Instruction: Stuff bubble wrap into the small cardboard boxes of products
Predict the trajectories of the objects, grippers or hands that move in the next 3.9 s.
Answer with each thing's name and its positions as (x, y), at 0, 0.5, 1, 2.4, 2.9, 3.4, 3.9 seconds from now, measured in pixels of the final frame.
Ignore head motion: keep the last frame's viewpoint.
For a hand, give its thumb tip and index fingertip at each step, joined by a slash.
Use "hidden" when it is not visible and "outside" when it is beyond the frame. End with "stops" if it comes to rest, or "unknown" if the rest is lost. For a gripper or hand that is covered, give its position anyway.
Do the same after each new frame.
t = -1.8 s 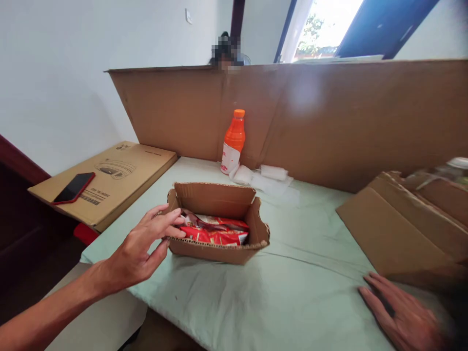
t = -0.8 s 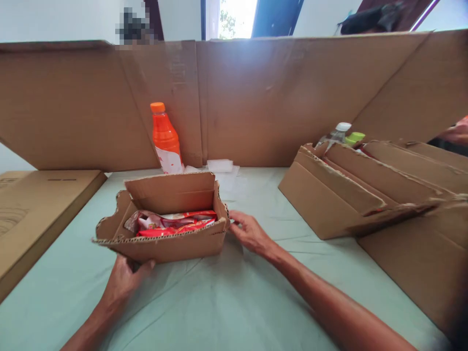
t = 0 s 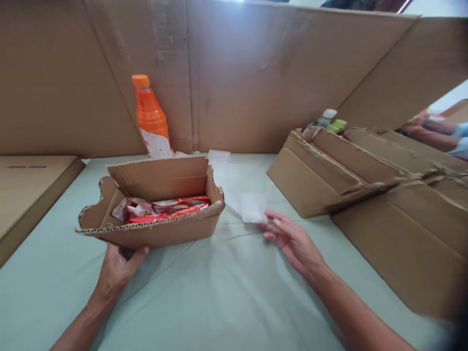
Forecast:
bubble wrap strip: (249, 207) (252, 236) (252, 236) (239, 307) outside outside outside
left hand: (147, 243)/(136, 232) (144, 245)/(130, 225) (141, 238)/(128, 221) (214, 335)/(220, 290) outside/(226, 345) outside/(215, 346) outside/(214, 346)
right hand: (271, 222)/(263, 217) (230, 247)/(224, 219) (259, 227)/(242, 210) outside outside outside outside

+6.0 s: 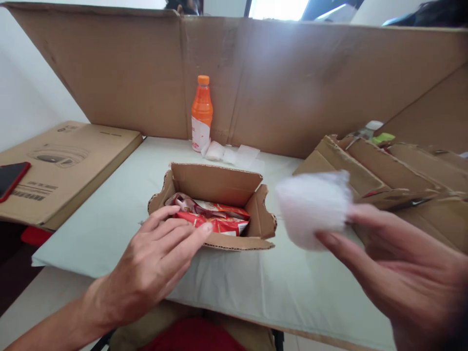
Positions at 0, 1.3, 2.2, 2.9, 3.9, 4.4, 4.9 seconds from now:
small cardboard box of red snack packets: (212, 210) (213, 197) (425, 293) (407, 261) (398, 259) (408, 263) (413, 265)
bubble wrap strip: (313, 209) (438, 267) stops
left hand: (183, 238)/(207, 224) (190, 219)/(180, 202) (342, 270)/(328, 238) (354, 285)/(343, 243) (337, 241)/(317, 207) (340, 231)/(330, 201) (342, 259)/(328, 220)
right hand: (302, 218)/(306, 208) (248, 230)/(249, 216) outside (367, 325)/(385, 306) unknown

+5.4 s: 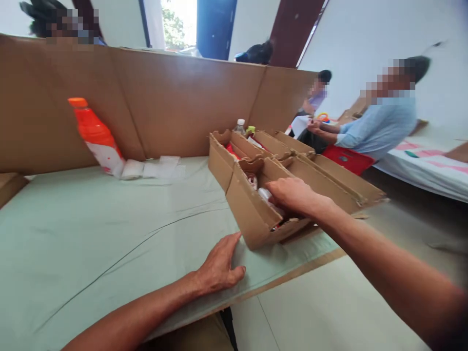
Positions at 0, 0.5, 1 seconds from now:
bubble wrap strip: (266, 195) (260, 176) (199, 224)
left hand: (241, 270)/(241, 234) (232, 220)/(219, 185) (200, 227)/(201, 216)
right hand: (270, 197)/(268, 197) (275, 178)/(267, 172) unknown

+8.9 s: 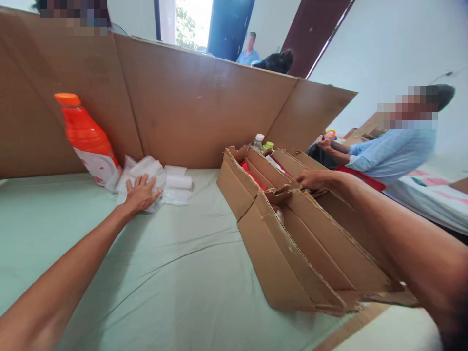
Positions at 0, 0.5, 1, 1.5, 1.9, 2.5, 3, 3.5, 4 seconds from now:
folded bubble wrap piece: hidden hidden (275, 136) (135, 169) (140, 189) (124, 184) stops
bubble wrap strip: hidden hidden hidden hidden hidden (205, 133) (166, 175) stops
left hand: (161, 189)/(158, 180) (144, 226)/(146, 208) (191, 225)/(195, 206) (130, 173)/(138, 161) (138, 201)/(145, 189) (135, 194)/(126, 179) (134, 192)/(135, 188) (137, 195)/(137, 185) (126, 191)/(125, 185)
right hand: (291, 169)/(293, 174) (272, 172)/(281, 181) (281, 154)/(282, 156) (265, 173)/(262, 175) (247, 188)/(244, 186) (208, 131)/(210, 128) (156, 188)/(155, 180) (154, 189)/(157, 181) (174, 255)/(169, 243)

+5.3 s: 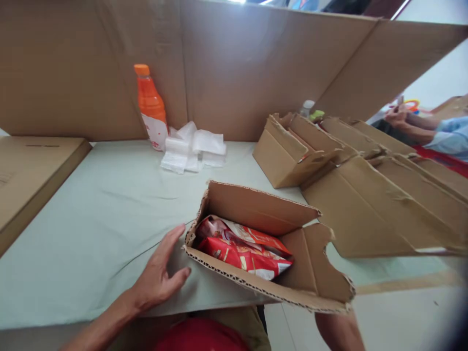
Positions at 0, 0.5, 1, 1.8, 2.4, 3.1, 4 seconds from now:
small cardboard box of red snack packets: (260, 249) (175, 192) (120, 181) (124, 176) stops
bubble wrap strip: (209, 143) (209, 143) (209, 143) (211, 201) (213, 208) (212, 203) (202, 230)
left hand: (184, 264)/(184, 230) (146, 216)/(142, 209) (113, 208)/(107, 208) (115, 208)/(102, 199) (210, 245)/(220, 225) (197, 245)/(210, 216) (191, 258)/(201, 237)
right hand: (311, 270)/(299, 254) (213, 196)/(203, 193) (194, 174)/(189, 174) (225, 207)/(224, 203) (216, 207)/(212, 203) (222, 238)/(211, 229) (219, 249)/(206, 245)

